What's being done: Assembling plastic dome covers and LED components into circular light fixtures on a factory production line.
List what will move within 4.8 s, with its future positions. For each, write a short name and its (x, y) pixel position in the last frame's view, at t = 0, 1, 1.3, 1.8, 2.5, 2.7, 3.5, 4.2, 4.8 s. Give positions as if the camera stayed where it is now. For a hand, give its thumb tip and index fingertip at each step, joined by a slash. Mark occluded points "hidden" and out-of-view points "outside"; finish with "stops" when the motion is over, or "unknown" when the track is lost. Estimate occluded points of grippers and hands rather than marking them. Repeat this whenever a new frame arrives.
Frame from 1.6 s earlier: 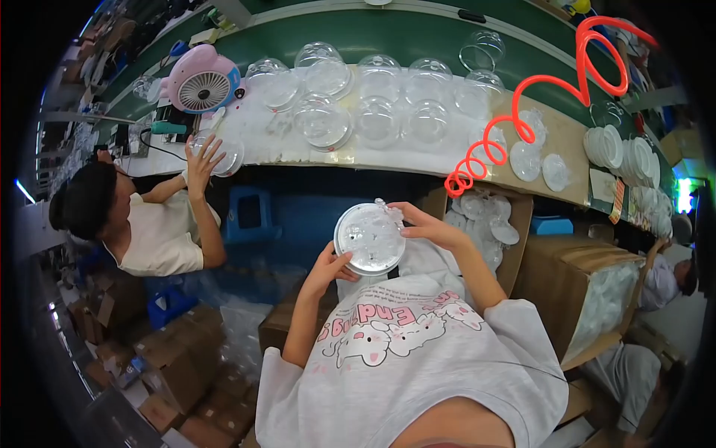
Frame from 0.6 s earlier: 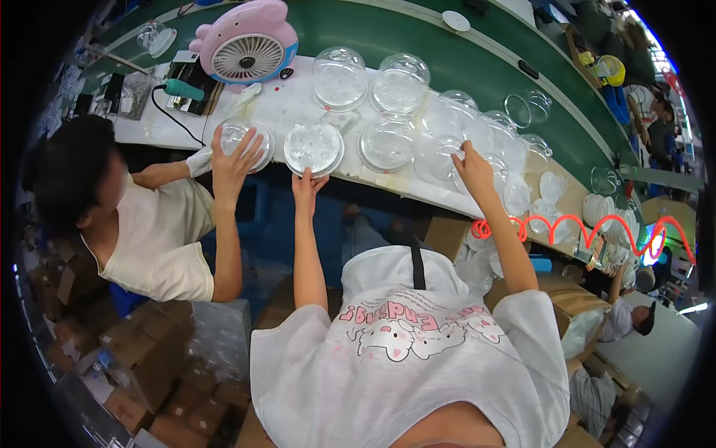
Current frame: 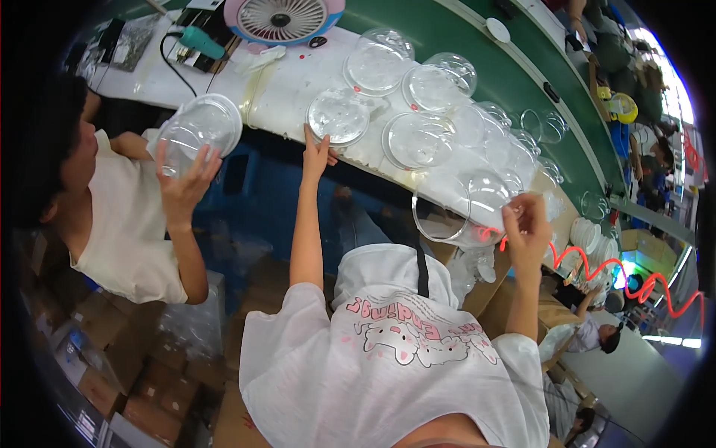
clear plastic dome cover: (461, 207) (332, 112) (335, 112) (335, 111) (336, 111) (335, 111) (337, 110) (343, 107) (345, 109)
clear plastic dome cover: (544, 125) (544, 125) (544, 125) (544, 125) (544, 125) (544, 125) (544, 125) (544, 125) (506, 93)
left hand: (329, 137)/(305, 126) (340, 142)/(315, 117) stops
right hand: (503, 206)/(513, 203) (352, 102)/(358, 89) (353, 99)/(363, 87) (352, 97)/(366, 89) (348, 98)/(362, 89) (347, 100)/(361, 90) (348, 97)/(362, 88) (341, 100)/(353, 86) (524, 81)/(531, 84)

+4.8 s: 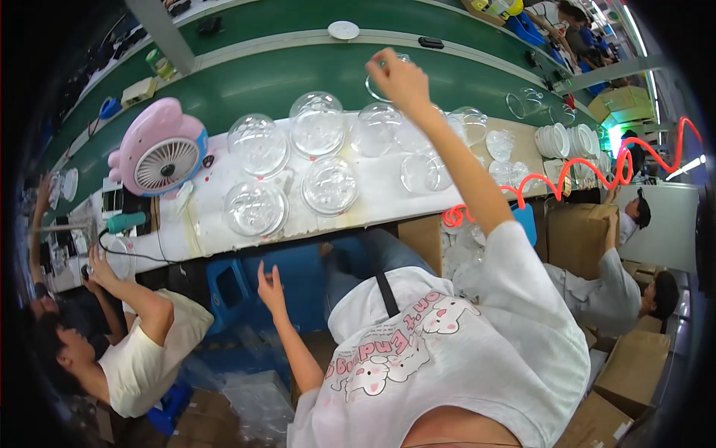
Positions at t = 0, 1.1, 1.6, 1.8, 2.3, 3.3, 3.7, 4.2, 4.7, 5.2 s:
clear plastic dome cover: (388, 77) (459, 118) (400, 184) (396, 178) stops
white plastic ring with red sticker: hidden hidden hidden hidden (584, 151) (568, 141) (569, 139) (598, 171) (547, 246) (421, 174)
left hand: (275, 267)/(262, 261) (328, 233)/(319, 223) (331, 255)/(328, 244) (336, 253)/(334, 242) (349, 248)/(346, 240) (335, 244)/(332, 238) (332, 234)/(328, 229) (408, 218)/(407, 213) (438, 251)/(444, 219) (340, 222)/(353, 201)
right hand: (367, 70)/(378, 65) (466, 124)/(477, 124) (397, 181)/(403, 171) (389, 178)/(398, 163) (537, 181)/(535, 180) (549, 144)/(548, 143) (551, 140)/(549, 140) (573, 178)/(573, 174) (524, 243)/(502, 239) (468, 166)/(466, 152)

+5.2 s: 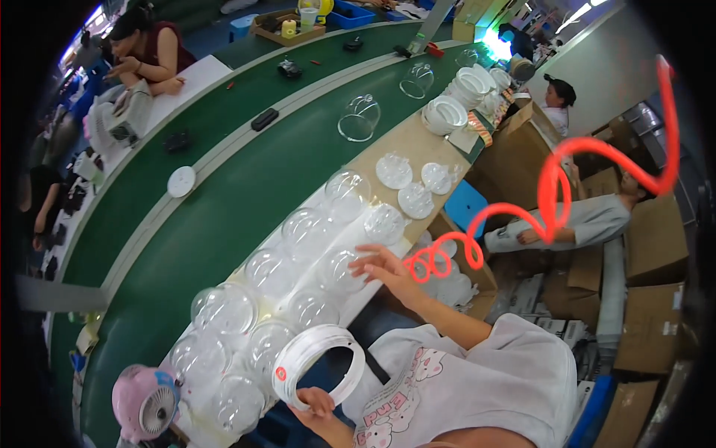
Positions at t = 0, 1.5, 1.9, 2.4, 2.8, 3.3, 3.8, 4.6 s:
white plastic ring with red sticker: (319, 368) (311, 279) (316, 289) (308, 311) (301, 312) (303, 307) (299, 322) (277, 410)
clear crystal ornament disc: (384, 223) (384, 223) (384, 223) (384, 223) (390, 220) (387, 225) (397, 234) (364, 222)
left hand: (299, 404)/(295, 383) (285, 340)/(285, 319) (289, 348)/(287, 327) (282, 374)/(279, 347) (279, 378)/(274, 349) (280, 361)/(280, 341) (279, 373)/(274, 349) (259, 398)/(259, 361)
right hand: (369, 267)/(359, 249) (469, 249)/(471, 246) (455, 261)/(457, 260) (431, 225)/(433, 222) (404, 226)/(411, 218) (406, 234)/(411, 227) (419, 232)/(419, 229) (394, 231)/(383, 224)

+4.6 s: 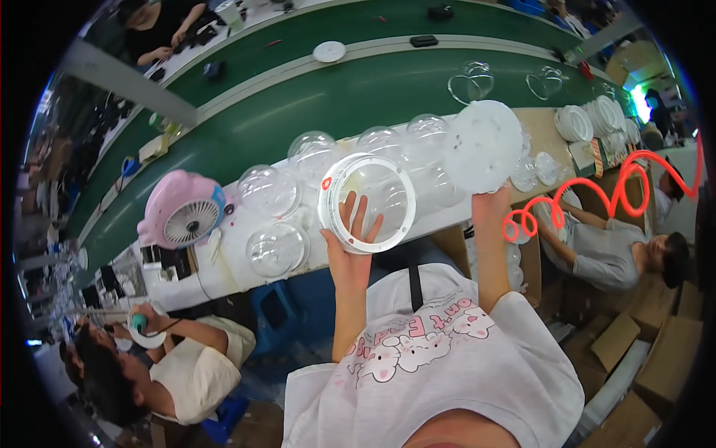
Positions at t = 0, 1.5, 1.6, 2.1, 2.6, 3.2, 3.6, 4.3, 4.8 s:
white plastic ring with red sticker: (367, 204) (409, 216) (415, 216) (436, 216) (442, 212) (457, 246) (443, 267) (444, 233) (477, 174)
clear crystal ornament disc: (483, 147) (440, 213) (447, 207) (466, 215) (471, 217) (465, 248) (454, 271) (465, 233) (500, 171)
left hand: (318, 230)/(340, 198) (375, 258)/(380, 219) (383, 260)/(387, 218) (404, 263)/(402, 219) (411, 263)/(407, 218) (409, 264)/(435, 240) (421, 294)/(423, 273) (444, 266)/(422, 245) (495, 230)/(472, 206)
right hand: (507, 163)/(500, 154) (518, 217)/(520, 211) (522, 217)/(524, 210) (544, 221)/(543, 215) (541, 225)/(542, 219) (504, 246)/(498, 220) (475, 266)/(474, 240) (481, 207)/(473, 193) (504, 141)/(486, 124)

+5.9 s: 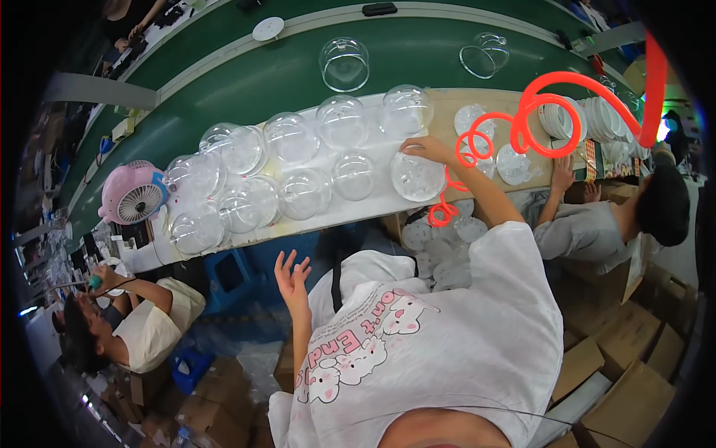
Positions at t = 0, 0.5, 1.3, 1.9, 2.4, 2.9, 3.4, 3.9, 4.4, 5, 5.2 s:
clear plastic dome cover: (405, 111) (405, 111) (405, 111) (442, 118) (422, 171) (416, 173) (414, 173) (416, 174) stops
left hand: (298, 265)/(283, 251) (304, 258)/(296, 244) (303, 254)/(297, 241) (271, 248)/(268, 236) (264, 244)/(261, 229) (261, 246)/(258, 232) unknown
right hand: (406, 152)/(403, 151) (422, 138)/(415, 136) (430, 125)/(436, 112) (483, 110)/(495, 110) (450, 170)/(462, 165) (431, 172)/(441, 165) (429, 176)/(437, 167) (430, 176)/(439, 166) (432, 168)/(445, 149) (341, 107)/(362, 93) (354, 110)/(368, 98)

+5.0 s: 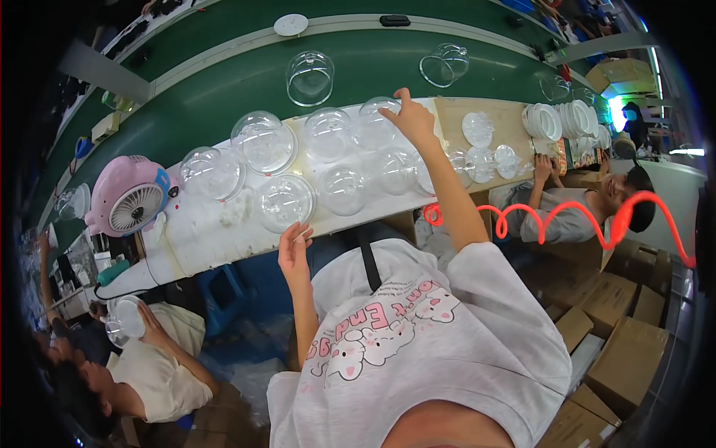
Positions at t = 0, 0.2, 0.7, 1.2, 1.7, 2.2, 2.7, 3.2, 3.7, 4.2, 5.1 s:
clear plastic dome cover: (342, 189) (342, 189) (342, 189) (342, 189) (343, 188) (379, 131) (375, 119) stops
clear plastic dome cover: (381, 122) (382, 120) (455, 118) (454, 116) (454, 116) (454, 116) (454, 116) (454, 116) (456, 117) (461, 112) (423, 112)
clear plastic dome cover: (395, 170) (395, 170) (395, 170) (395, 170) (411, 130) (417, 109) (428, 101) (424, 104) (425, 106) (425, 106) hidden
clear plastic dome cover: (310, 78) (310, 78) (310, 78) (310, 78) (310, 78) (310, 78) (310, 78) (310, 78) (310, 78) (310, 78) (250, 89)
clear plastic dome cover: (444, 65) (444, 65) (444, 65) (444, 65) (444, 65) (444, 65) (444, 65) (444, 65) (444, 65) (444, 65) (390, 71)
left hand: (300, 236)/(298, 222) (290, 238)/(289, 225) (331, 214)/(327, 201) (352, 219)/(343, 192) (350, 199)/(345, 187) (389, 135)/(384, 126) (390, 124)/(385, 114) (390, 121)/(385, 112) (387, 121)/(383, 111) (387, 121)/(383, 111) (241, 79)/(221, 71)
right hand: (382, 108)/(400, 97) (388, 112)/(400, 102) (462, 109)/(471, 107) (429, 140)/(435, 119) (415, 136)/(419, 124) (429, 112)/(434, 102) (444, 99)/(449, 94) (428, 112)/(431, 100) (462, 122)/(472, 111) (471, 114)/(479, 96) (396, 51)/(412, 45)

